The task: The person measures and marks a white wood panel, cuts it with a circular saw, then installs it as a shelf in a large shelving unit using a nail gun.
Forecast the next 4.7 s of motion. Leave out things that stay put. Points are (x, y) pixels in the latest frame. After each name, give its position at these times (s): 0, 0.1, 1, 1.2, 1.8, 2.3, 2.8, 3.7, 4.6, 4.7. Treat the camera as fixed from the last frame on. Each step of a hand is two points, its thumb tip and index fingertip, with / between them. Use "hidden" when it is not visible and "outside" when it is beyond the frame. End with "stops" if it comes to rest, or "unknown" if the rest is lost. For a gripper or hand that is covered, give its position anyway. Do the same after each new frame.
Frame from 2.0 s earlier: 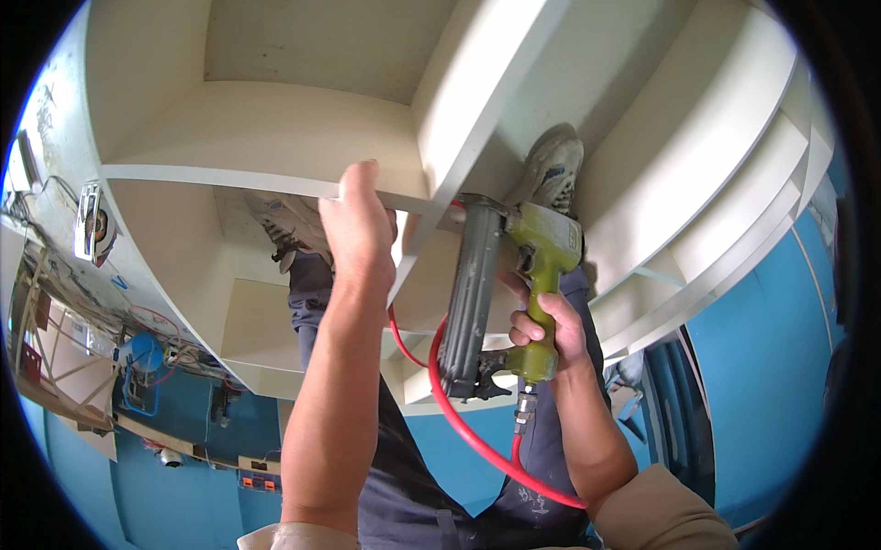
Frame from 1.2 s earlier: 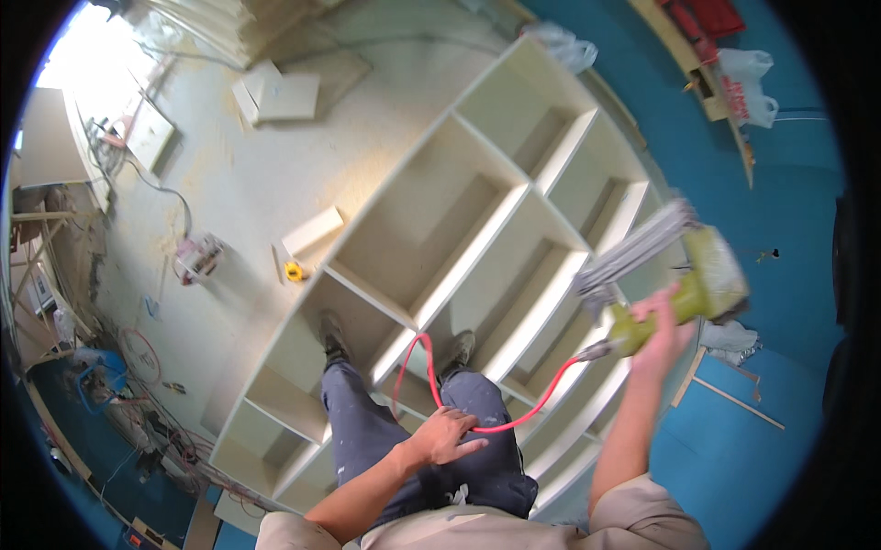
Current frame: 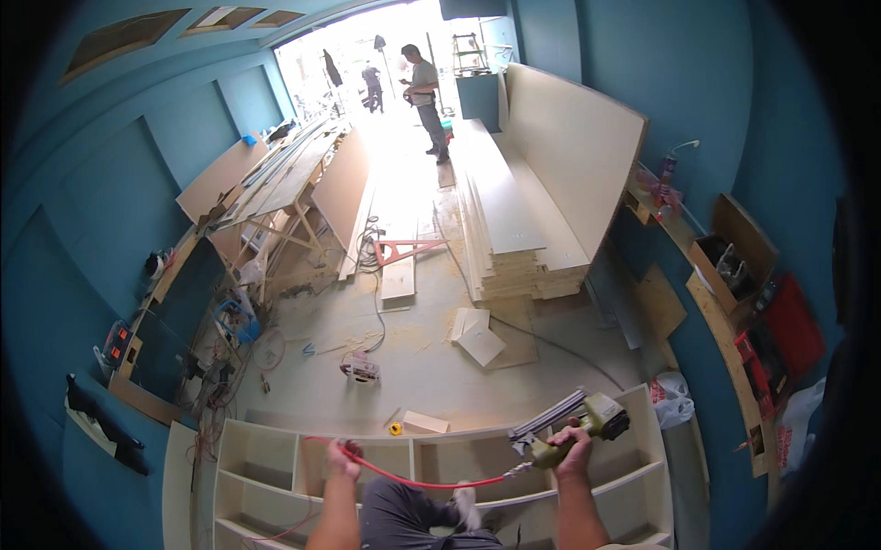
green pneumatic nail gun: (571, 428) (581, 417) (559, 253) (509, 236) (405, 329) (404, 386) (387, 397) (410, 402) (414, 408) (415, 407)
red air hose: (420, 485) (409, 497) (398, 397) (377, 394) (397, 426) (437, 442) (438, 470) (430, 448) stops
left hand: (334, 437)/(344, 441) (307, 458)/(313, 460) (374, 445)/(381, 448) (442, 465)/(437, 467) (489, 424)/(486, 429) (414, 443)/(402, 444) (405, 443)/(407, 443) stops
right hand: (568, 430)/(571, 419) (576, 422)/(579, 411) (563, 249)/(563, 240) (509, 227)/(511, 223) (407, 337)/(403, 337) (405, 383)/(403, 388) (390, 395)/(387, 398) (408, 398)/(408, 402) stops

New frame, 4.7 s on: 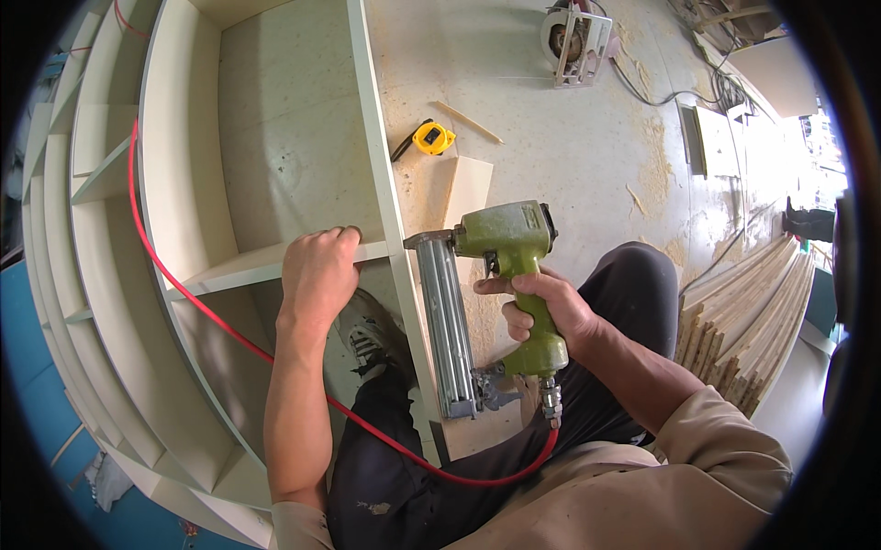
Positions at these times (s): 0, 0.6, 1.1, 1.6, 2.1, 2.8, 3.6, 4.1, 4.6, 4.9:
green pneumatic nail gun: (493, 291) (491, 291) (525, 267) (551, 207) (541, 214) hidden hidden hidden outside outside
red air hose: (344, 410) (345, 410) (357, 434) (262, 378) (217, 377) (118, 511) hidden hidden (16, 227) (39, 188)
left hand: (337, 253)/(346, 251) (336, 252)/(345, 251) (339, 253)/(347, 250) (347, 260)/(355, 247) (350, 301)/(331, 258) (244, 531)/(241, 523) unknown
right hand: (516, 281)/(491, 264) (515, 284)/(492, 267) (545, 247)/(537, 253) (575, 200)/(555, 195) (568, 207)/(552, 197) unknown

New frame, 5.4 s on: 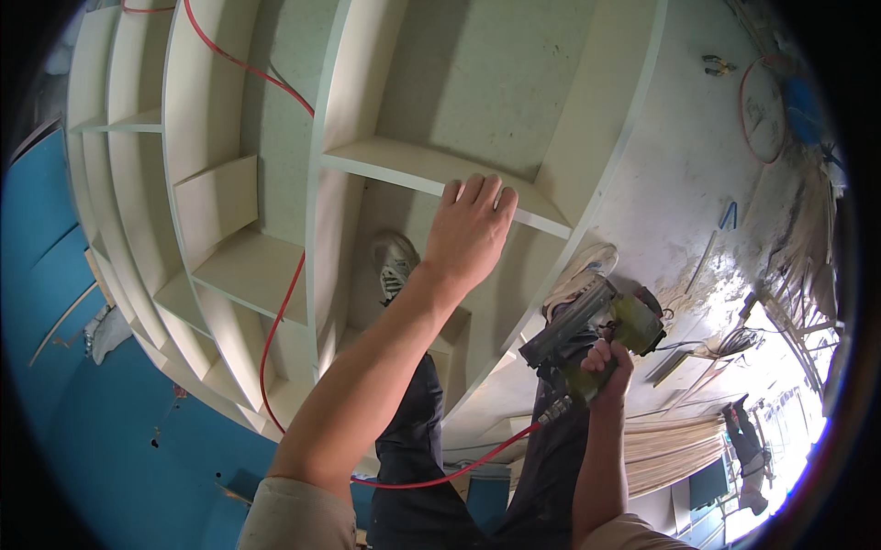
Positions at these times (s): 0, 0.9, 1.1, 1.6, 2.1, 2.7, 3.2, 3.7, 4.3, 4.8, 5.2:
green pneumatic nail gun: (595, 338) (592, 335) (592, 336) (615, 330) (626, 303) (612, 296) (656, 331) hidden (138, 78) (249, 100) (255, 107)
red air hose: (271, 415) (391, 475) (396, 470) (453, 448) (496, 443) (481, 444) (341, 487) (271, 513) (275, 437) (265, 333) (271, 333)
left hand: (495, 218)/(501, 200) (450, 187)/(463, 179) (452, 185)/(468, 173) (440, 180)/(464, 164) (447, 174)/(469, 164) (449, 173)/(469, 164) (491, 342)/(485, 316) (479, 354)/(473, 347) (459, 170)/(440, 179) (419, 143)/(408, 148) (423, 143)/(410, 145)
right hand: (617, 342)/(613, 344) (600, 342)/(591, 328) (600, 342)/(590, 330) (624, 344)/(610, 329) (645, 309)/(630, 293) (636, 299)/(621, 282) (679, 329)/(672, 328) unknown

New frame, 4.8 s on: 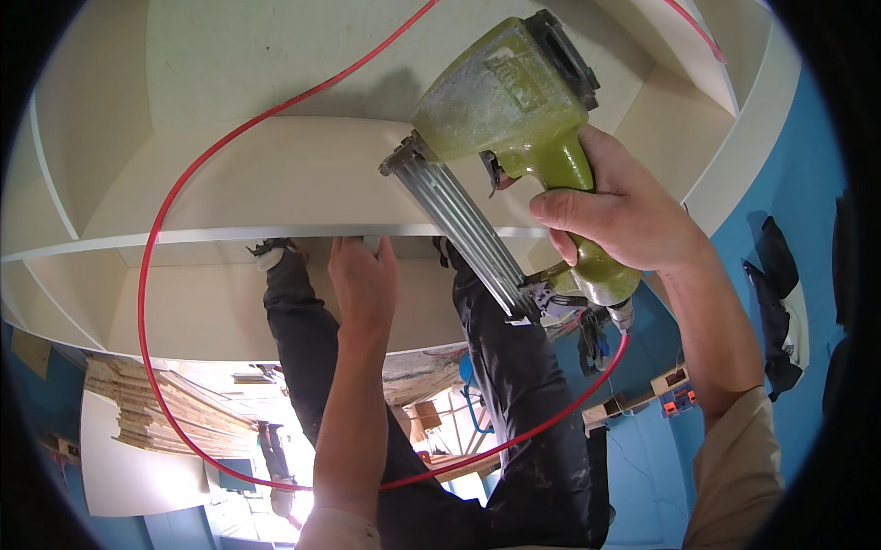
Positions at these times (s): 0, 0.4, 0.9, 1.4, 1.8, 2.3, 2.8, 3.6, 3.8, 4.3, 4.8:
green pneumatic nail gun: (507, 158) (488, 153) (483, 150) (480, 145) (476, 150) (468, 152) (460, 149) (467, 146) (506, 134) (785, 295) hidden
red air hose: (146, 364) (139, 351) (140, 346) (142, 324) (147, 320) (159, 298) (158, 297) (162, 265) (145, 309) (204, 423) (607, 448)
left hand: (381, 236)/(368, 217) (381, 240)/(372, 219) (381, 245)/(369, 224) (384, 243)/(369, 221) (384, 243)/(368, 221) (386, 241)/(371, 222) (375, 274)/(345, 239) (370, 269)/(348, 240) (374, 270)/(348, 239) (403, 448)/(388, 431) (123, 305)/(118, 289)
right hand: (530, 206)/(522, 176) (515, 201)/(510, 181) (509, 194)/(502, 171) (501, 186)/(499, 170) (508, 191)/(494, 172) (500, 183)/(488, 168) (487, 168)/(475, 167) (495, 158)/(488, 152) (530, 144)/(532, 149) (809, 283)/(803, 301) unknown

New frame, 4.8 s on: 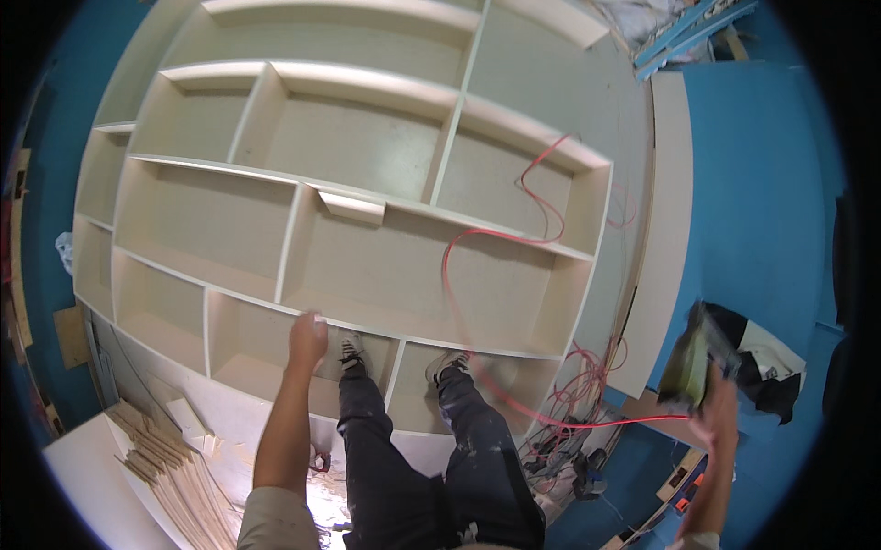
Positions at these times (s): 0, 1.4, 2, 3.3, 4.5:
green pneumatic nail gun: (699, 360) (518, 512) (441, 518) (372, 516) (397, 452)
red air hose: (475, 364) (519, 407) (531, 442) (399, 450) (436, 409)
small white wood panel: (352, 208) (337, 309) (265, 409) (351, 407) hidden
left hand: (325, 316)/(320, 313) (284, 330)/(286, 319) (232, 390)/(230, 376) (326, 394)/(326, 384) (348, 408)/(358, 399)
right hand: (687, 401)/(699, 377) (506, 533)/(514, 527) (430, 548)/(446, 536) (367, 526)/(380, 520) (394, 464)/(399, 458)

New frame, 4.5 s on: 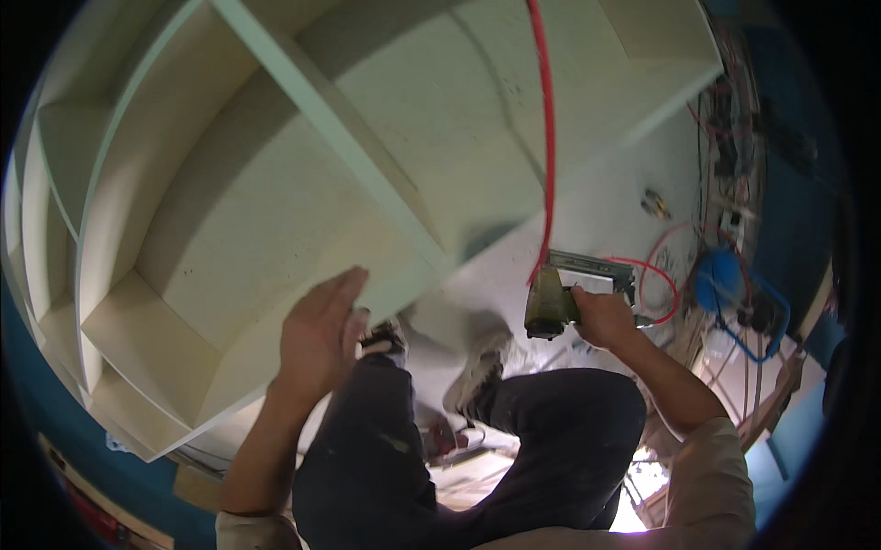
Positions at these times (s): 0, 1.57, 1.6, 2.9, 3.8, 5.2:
green pneumatic nail gun: (567, 291) (538, 262) (538, 262) (538, 262) (538, 262) (545, 242)
red air hose: (551, 151) (566, 18) (566, 18) (566, 18) (566, 18) (516, 89)
left hand: (361, 318)/(358, 274) (368, 329)/(352, 284) (367, 329)/(351, 284) (389, 298)/(364, 286) (379, 322)/(367, 273) (367, 305)/(353, 266)
right hand: (581, 321)/(581, 302) (373, 200)/(386, 185) (376, 202)/(387, 188) (400, 218)/(421, 189) (395, 127)/(407, 145) (551, 287)/(551, 267)

